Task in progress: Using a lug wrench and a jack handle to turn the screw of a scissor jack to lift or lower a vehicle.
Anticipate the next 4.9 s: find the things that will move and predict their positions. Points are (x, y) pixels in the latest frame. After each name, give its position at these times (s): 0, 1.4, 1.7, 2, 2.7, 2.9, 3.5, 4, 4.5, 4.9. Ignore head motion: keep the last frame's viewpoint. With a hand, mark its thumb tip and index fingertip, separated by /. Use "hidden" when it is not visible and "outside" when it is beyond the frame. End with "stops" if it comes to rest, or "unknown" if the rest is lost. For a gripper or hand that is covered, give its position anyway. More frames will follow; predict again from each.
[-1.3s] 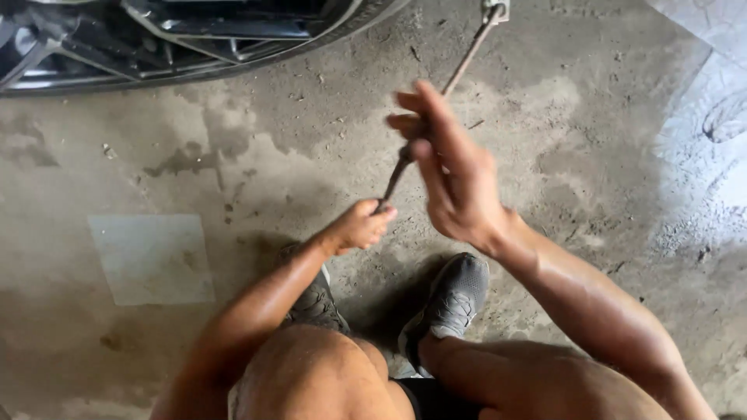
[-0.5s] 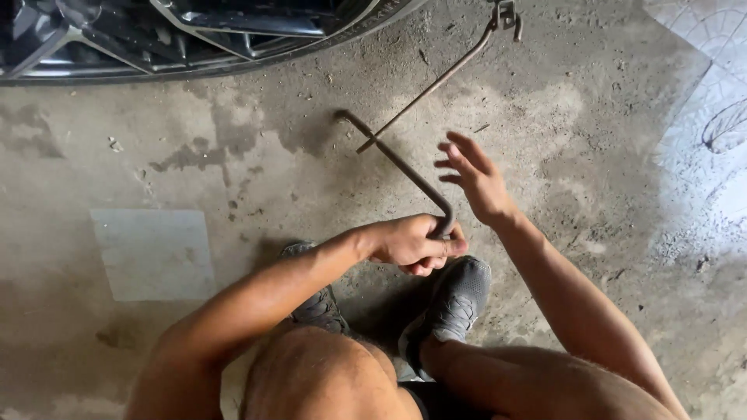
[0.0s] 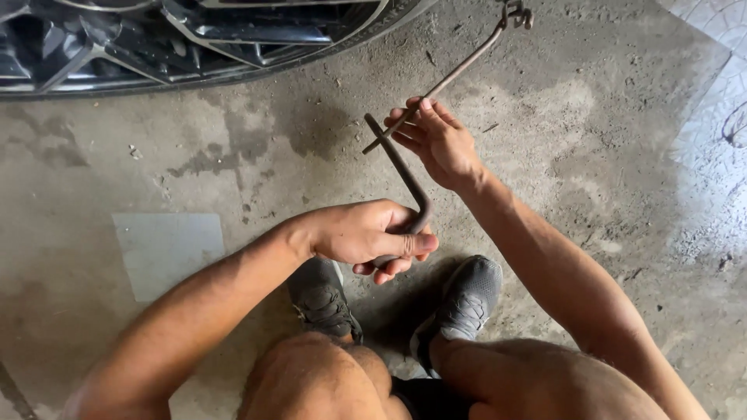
L-shaped lug wrench: (406, 177) (353, 101) (359, 94) (351, 95) (311, 95) (315, 96) (312, 98) (347, 116) (354, 103) (351, 114)
thin hooked jack handle rod: (446, 81) (447, 62) (455, 68) (470, 61) (404, 73) (412, 58) (414, 59) (417, 76) (426, 73) (429, 88)
left hand: (439, 241)/(418, 258) (369, 114)/(334, 158) (360, 104)/(332, 148) (343, 111)/(312, 156) (330, 100)/(284, 148) (323, 110)/(295, 152) (318, 115)/(283, 163) (364, 133)/(309, 160) (374, 115)/(320, 153) (360, 127)/(329, 167)
right hand: (426, 99)/(410, 103) (378, 106)/(360, 120) (392, 110)/(389, 137) (471, 83)/(448, 94) (482, 20)/outside (418, 56)/(426, 49) (395, 65)/(391, 75) (506, 21)/(488, 22) (404, 98)/(379, 87) (355, 142)/(339, 152)

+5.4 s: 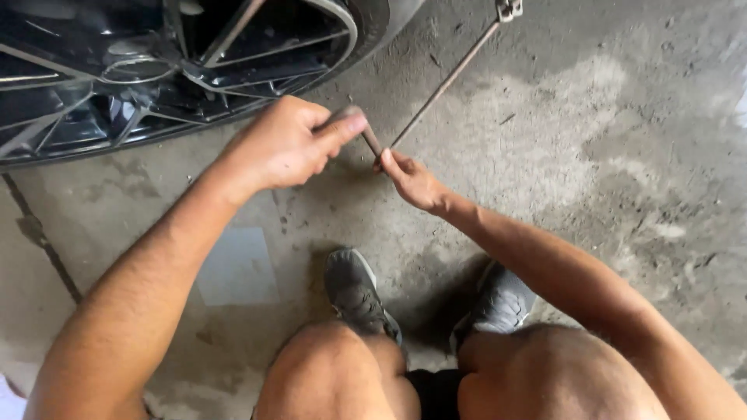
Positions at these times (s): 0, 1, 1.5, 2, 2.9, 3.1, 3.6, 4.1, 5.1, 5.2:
L-shaped lug wrench: (360, 121) (304, 77) (331, 111) (308, 132) (398, 235) (420, 240) (331, 203) (337, 186) (379, 203) (388, 217)
thin hooked jack handle rod: (444, 87) (410, 79) (417, 90) (414, 109) (418, 101) (425, 98) (390, 113) (436, 119) (422, 84) (417, 90)
left hand: (359, 120)/(330, 160) (302, 80)/(264, 108) (324, 112)/(293, 115) (277, 122)/(249, 130) (439, 298)/(418, 303) (452, 304)/(425, 311) (357, 224)/(340, 246) (315, 194)/(306, 218) (408, 264)/(394, 273) (422, 279)/(407, 286)
right hand: (380, 147)/(373, 157) (330, 119)/(333, 132) (351, 146)/(350, 161) (367, 190)/(369, 210) (337, 174)/(344, 176) (365, 191)/(372, 185) (355, 206)/(363, 161) (407, 208)/(402, 196) (330, 159)/(349, 157) (329, 167)/(346, 158)

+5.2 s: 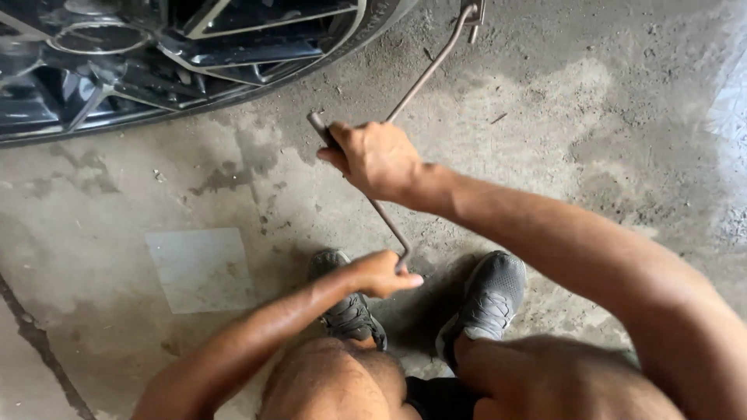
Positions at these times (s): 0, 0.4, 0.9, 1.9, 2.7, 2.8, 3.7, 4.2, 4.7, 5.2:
L-shaped lug wrench: (383, 215) (415, 220) (380, 183) (367, 127) (360, 119) (352, 113) (318, 148) (306, 130) (289, 169) (291, 176)
thin hooked jack handle rod: (423, 79) (426, 89) (477, 72) (504, 46) (495, 55) (489, 54) (450, 96) (455, 84) (430, 84) (436, 90)
silver scissor jack: (473, 8) (473, 8) (473, 8) (473, 8) (473, 8) (473, 8) (473, 8) (473, 8) outside outside
left hand: (415, 280)/(398, 287) (454, 290)/(426, 302) (384, 217)/(363, 239) (347, 154)/(327, 190) (339, 142)/(325, 173) (325, 131)/(312, 156) (284, 158)/(273, 192) (273, 149)/(263, 182) (265, 182)/(239, 220) (269, 193)/(237, 228)
right hand: (326, 160)/(343, 151) (375, 189)/(385, 183) (428, 171)/(411, 138) (421, 137)/(451, 113) (425, 121)/(429, 138) (415, 117)/(417, 138) (372, 139)/(379, 171) (381, 121)/(383, 153) outside outside

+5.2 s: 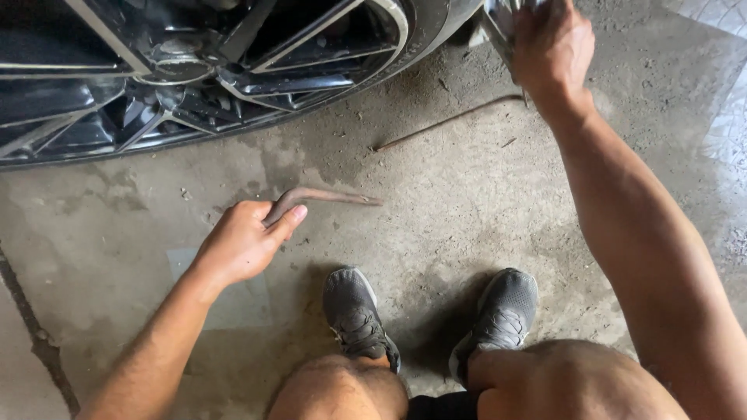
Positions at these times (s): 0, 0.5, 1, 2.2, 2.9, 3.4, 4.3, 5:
L-shaped lug wrench: (322, 195) (336, 197) (357, 197) (464, 199) (445, 223) (474, 226) (454, 223) (450, 222)
thin hooked jack handle rod: (451, 118) (515, 164) (541, 181) (557, 192) (561, 215) (568, 218) (560, 217) (553, 217)
silver scissor jack: (502, 26) (579, 71) (588, 117) (675, 198) stops
left hand: (302, 210)/(271, 243) (324, 215)/(285, 245) (359, 214)/(319, 243) (456, 224)/(415, 259) (424, 247)/(389, 279) (459, 244)/(423, 268) (469, 244)/(433, 265) (461, 241)/(426, 263)
right hand: (533, 1)/(530, 28) (595, 133)/(599, 142) (626, 147)/(593, 154) (504, 180)/(491, 175) (485, 232)/(485, 225) (492, 242)/(492, 235) (488, 235)/(488, 231) (487, 230)/(483, 231)

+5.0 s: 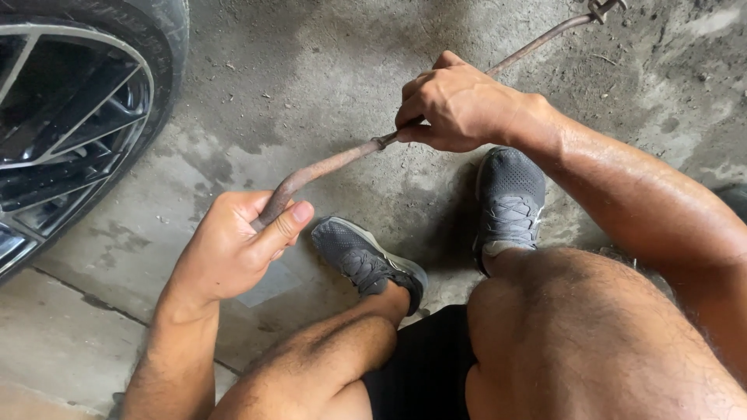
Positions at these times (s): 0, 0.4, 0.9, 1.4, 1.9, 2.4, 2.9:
L-shaped lug wrench: (324, 167) (338, 168) (340, 160) (356, 151) (394, 130) (432, 135) (420, 145)
thin hooked jack handle rod: (500, 66) (500, 70) (498, 71) (510, 90) (549, 62) (576, 56) (542, 75)
silver scissor jack: (602, 5) (602, 5) (602, 5) (602, 5) (602, 5) (602, 5) outside
left hand: (306, 206)/(281, 246) (323, 208)/(294, 245) (325, 199)/(294, 238) (322, 163)/(299, 198) (350, 142)/(338, 169) (390, 139)/(377, 172) (382, 146)/(348, 182)
right hand: (401, 139)/(405, 137) (393, 144)/(414, 144) (414, 155)/(416, 98) (433, 192)/(442, 188) (485, 168)/(482, 153) (522, 181)/(520, 158) outside

